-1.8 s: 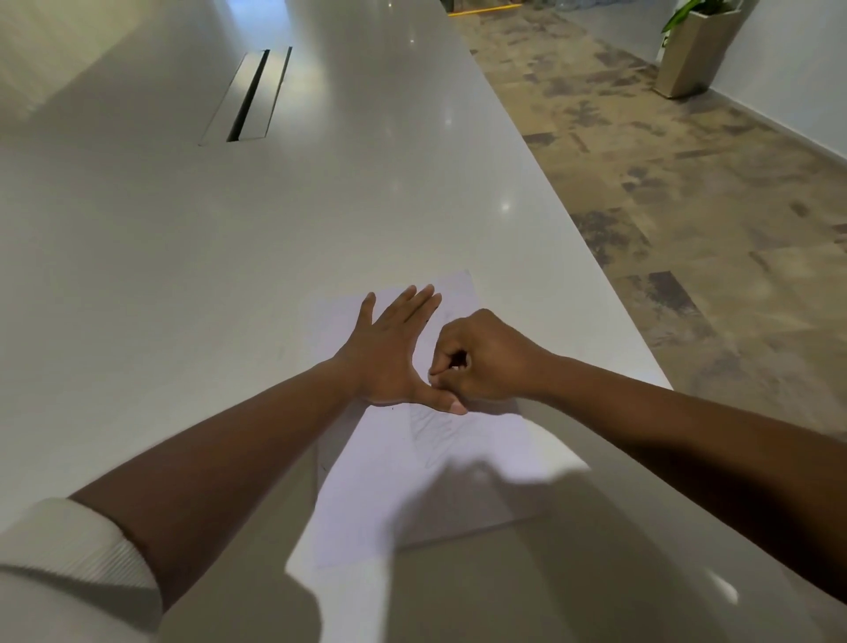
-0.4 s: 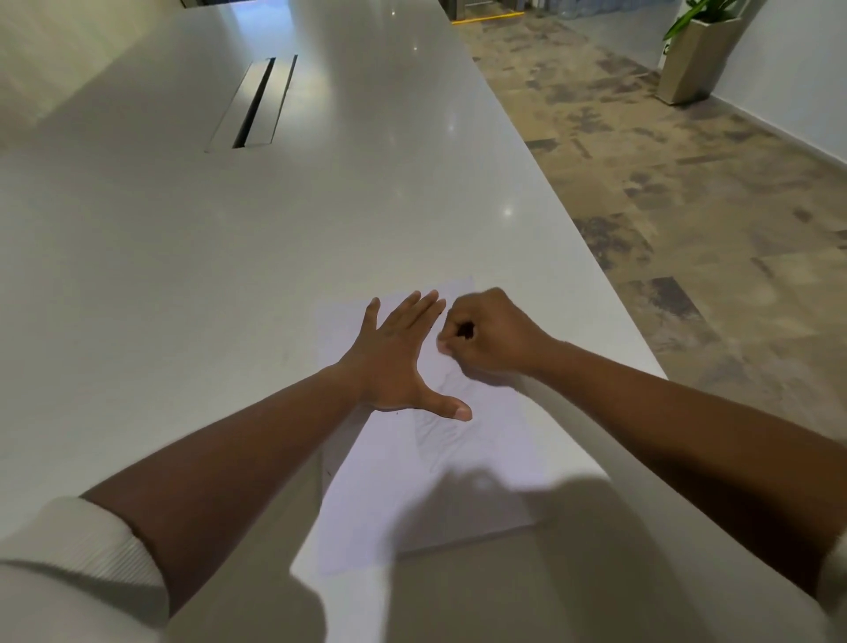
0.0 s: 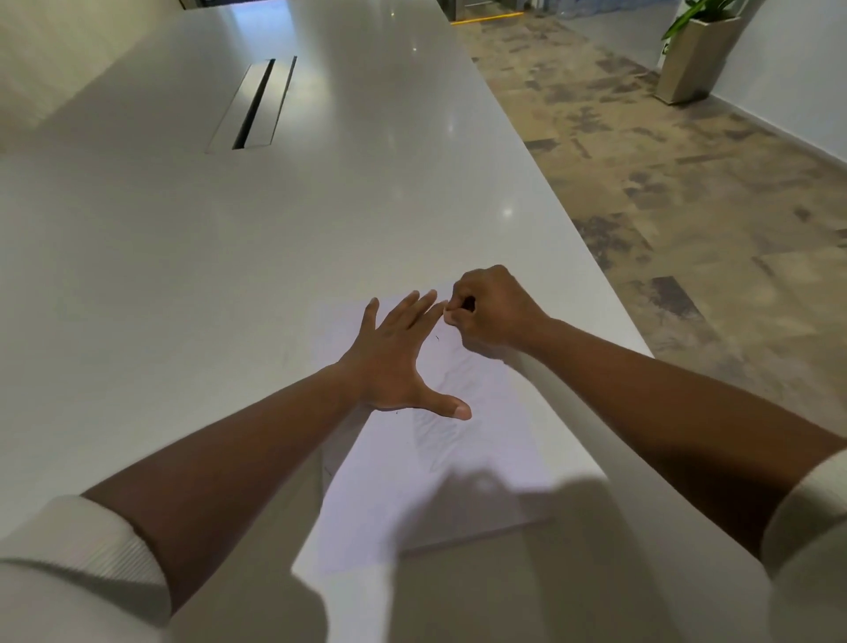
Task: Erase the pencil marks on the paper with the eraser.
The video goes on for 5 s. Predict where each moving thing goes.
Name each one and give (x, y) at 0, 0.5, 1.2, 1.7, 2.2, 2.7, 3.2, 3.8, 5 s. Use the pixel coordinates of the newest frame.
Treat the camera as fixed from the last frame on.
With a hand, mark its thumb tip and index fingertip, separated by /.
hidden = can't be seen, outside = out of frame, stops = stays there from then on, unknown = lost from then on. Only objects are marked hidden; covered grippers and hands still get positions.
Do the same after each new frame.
small white eraser: (446, 314) (446, 332) (448, 323) (452, 313) (453, 333) (454, 345) (463, 344) (446, 301) (461, 378)
right hand: (453, 315)/(459, 318) (453, 331)/(459, 337) (462, 323)/(464, 331) (463, 315)/(465, 320) (465, 333)/(468, 338) (464, 344)/(466, 348) (472, 347)/(477, 352) (457, 303)/(460, 308) (473, 376)/(478, 380)

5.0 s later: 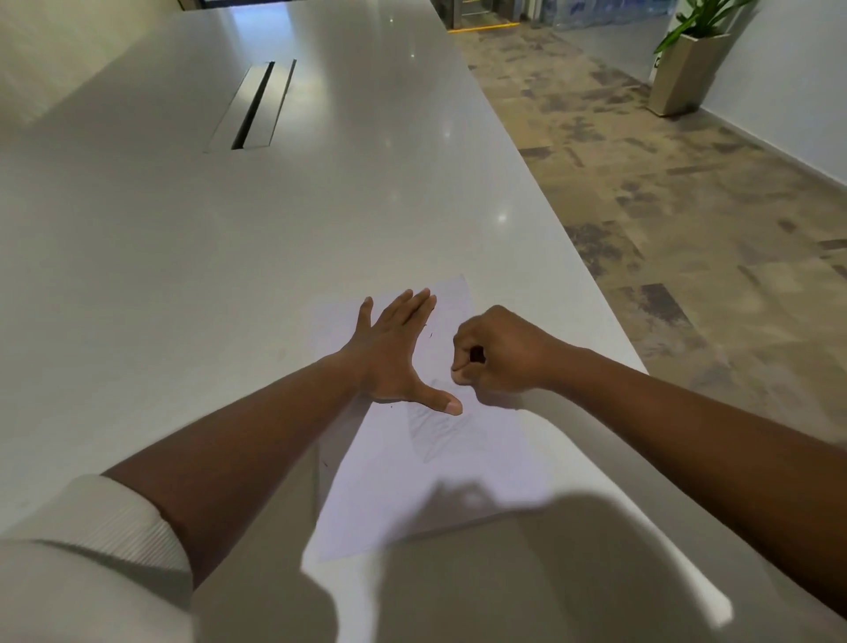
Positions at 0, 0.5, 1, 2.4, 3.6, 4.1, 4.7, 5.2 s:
small white eraser: (454, 375) (452, 385) (449, 370) (421, 408) (396, 436) (413, 398) (416, 404) (398, 444)
left hand: (459, 407)/(430, 295) (458, 406)/(431, 295) (462, 404)/(440, 299) (442, 486)/(421, 344) stops
right hand: (465, 374)/(470, 377) (461, 382)/(465, 387) (458, 368)/(460, 375) (436, 407)/(439, 418) (418, 432)/(426, 447) (426, 393)/(439, 403) (430, 403)/(440, 413) (416, 440)/(427, 451)

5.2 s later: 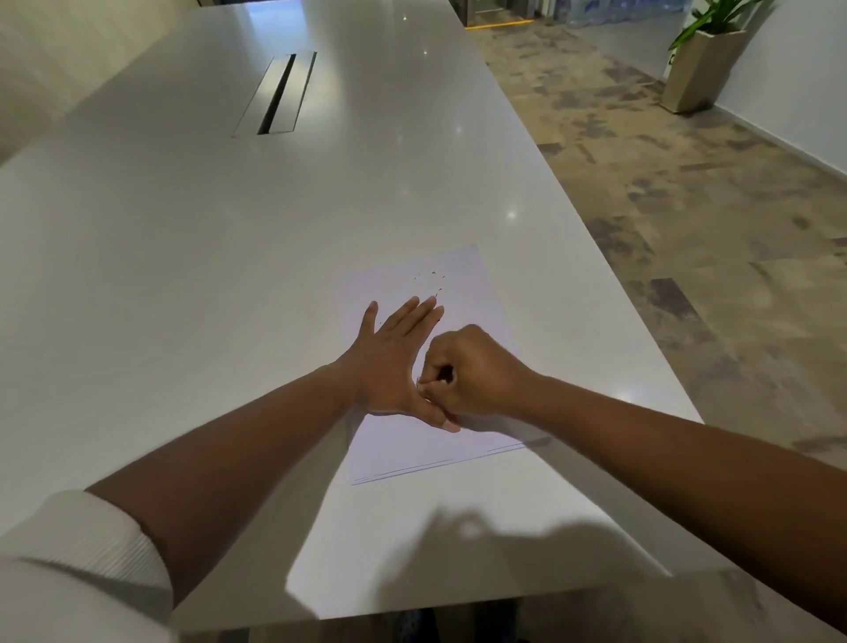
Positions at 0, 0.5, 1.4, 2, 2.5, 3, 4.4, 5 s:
small white eraser: (420, 387) (440, 385) (438, 392) (451, 372) (464, 326) (454, 350) (472, 351) (448, 401)
left hand: (457, 423)/(439, 305) (458, 422)/(450, 309) (458, 424)/(450, 309) (457, 424)/(448, 309) (457, 426)/(449, 308) (457, 424)/(450, 308) (463, 443)/(468, 320) (463, 442)/(467, 320)
right hand: (435, 385)/(445, 394) (450, 384)/(464, 394) (450, 391)/(461, 404) (460, 370)/(473, 382) (474, 325)/(484, 334) (458, 350)/(467, 357) (479, 351)/(488, 359) (456, 402)/(470, 414)

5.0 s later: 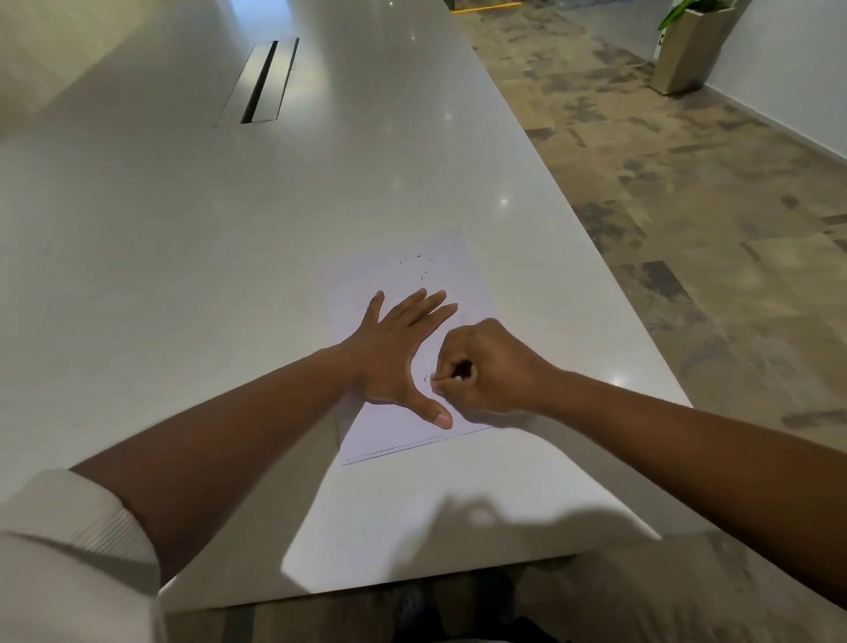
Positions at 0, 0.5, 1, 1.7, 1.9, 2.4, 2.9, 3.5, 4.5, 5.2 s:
small white eraser: (434, 382) (433, 372) (424, 386) (459, 303) (439, 348) (443, 369) (445, 355) (471, 329) (481, 324) (441, 378)
left hand: (450, 422)/(453, 303) (450, 421)/(449, 301) (449, 424)/(450, 301) (452, 421)/(445, 297) (451, 420)/(444, 298) (451, 419)/(454, 303) (450, 420)/(453, 303) (451, 419)/(454, 302) (477, 415)/(472, 298) (474, 416)/(472, 300)
right hand: (442, 382)/(456, 393) (442, 372)/(453, 379) (436, 384)/(448, 395) (465, 301)/(468, 310) (451, 345)/(461, 357) (456, 370)/(466, 382) (454, 352)/(466, 363) (474, 325)/(482, 330) (490, 323)/(497, 333) (455, 379)/(464, 389)

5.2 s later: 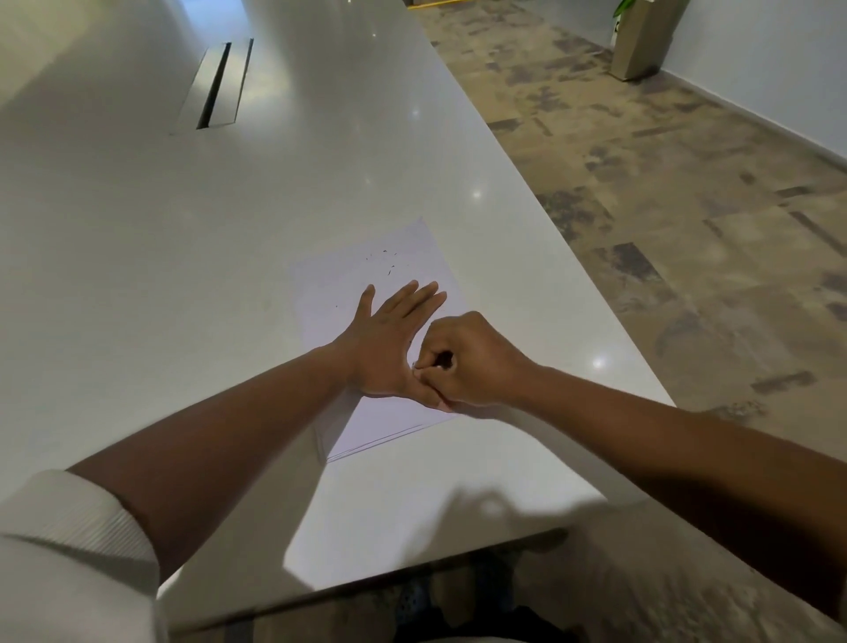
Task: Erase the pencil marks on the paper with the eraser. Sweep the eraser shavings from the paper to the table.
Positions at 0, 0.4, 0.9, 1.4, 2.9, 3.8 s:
small white eraser: (416, 370) (438, 357) (449, 352) (452, 326) (438, 303) (395, 264)
left hand: (451, 405)/(442, 291) (453, 403)/(443, 291) (454, 402)/(443, 290) (453, 403)/(441, 290) (454, 401)/(426, 281) (390, 227)/(395, 264)
right hand: (429, 370)/(439, 379) (447, 358)/(455, 361) (455, 352)/(464, 355) (456, 330)/(465, 331) (440, 300)/(446, 299) (400, 264)/(402, 264)

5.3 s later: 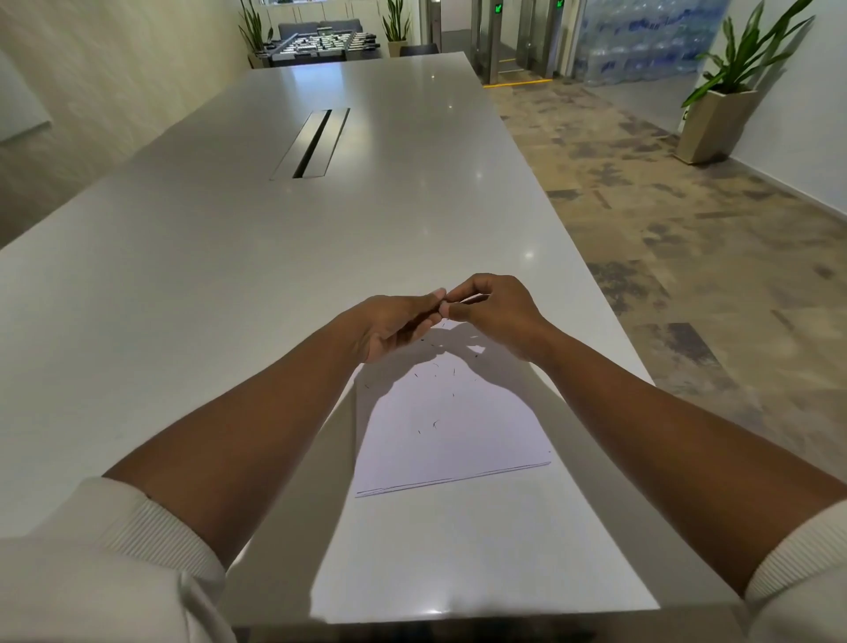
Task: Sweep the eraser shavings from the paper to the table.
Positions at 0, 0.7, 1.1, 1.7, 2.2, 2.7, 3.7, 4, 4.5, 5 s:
small white eraser: (442, 305) (424, 337) (405, 355) (393, 392) (383, 414) (392, 402) (400, 422) (422, 369) (452, 331) (401, 321)
left hand: (442, 293)/(445, 308) (428, 285)/(419, 301) (411, 401)/(409, 316) (414, 475)/(408, 363) (414, 478)/(409, 366) (414, 478)/(408, 362) (412, 477)/(401, 361) (412, 477)/(400, 361) (423, 422)/(404, 331) (403, 371)/(378, 297)
right hand: (443, 309)/(449, 304) (430, 341)/(428, 333) (413, 358)/(405, 351) (397, 397)/(397, 392) (393, 412)/(391, 417) (403, 399)/(399, 405) (410, 422)/(411, 426) (425, 372)/(428, 371) (455, 333)/(459, 331) (407, 320)/(405, 320)

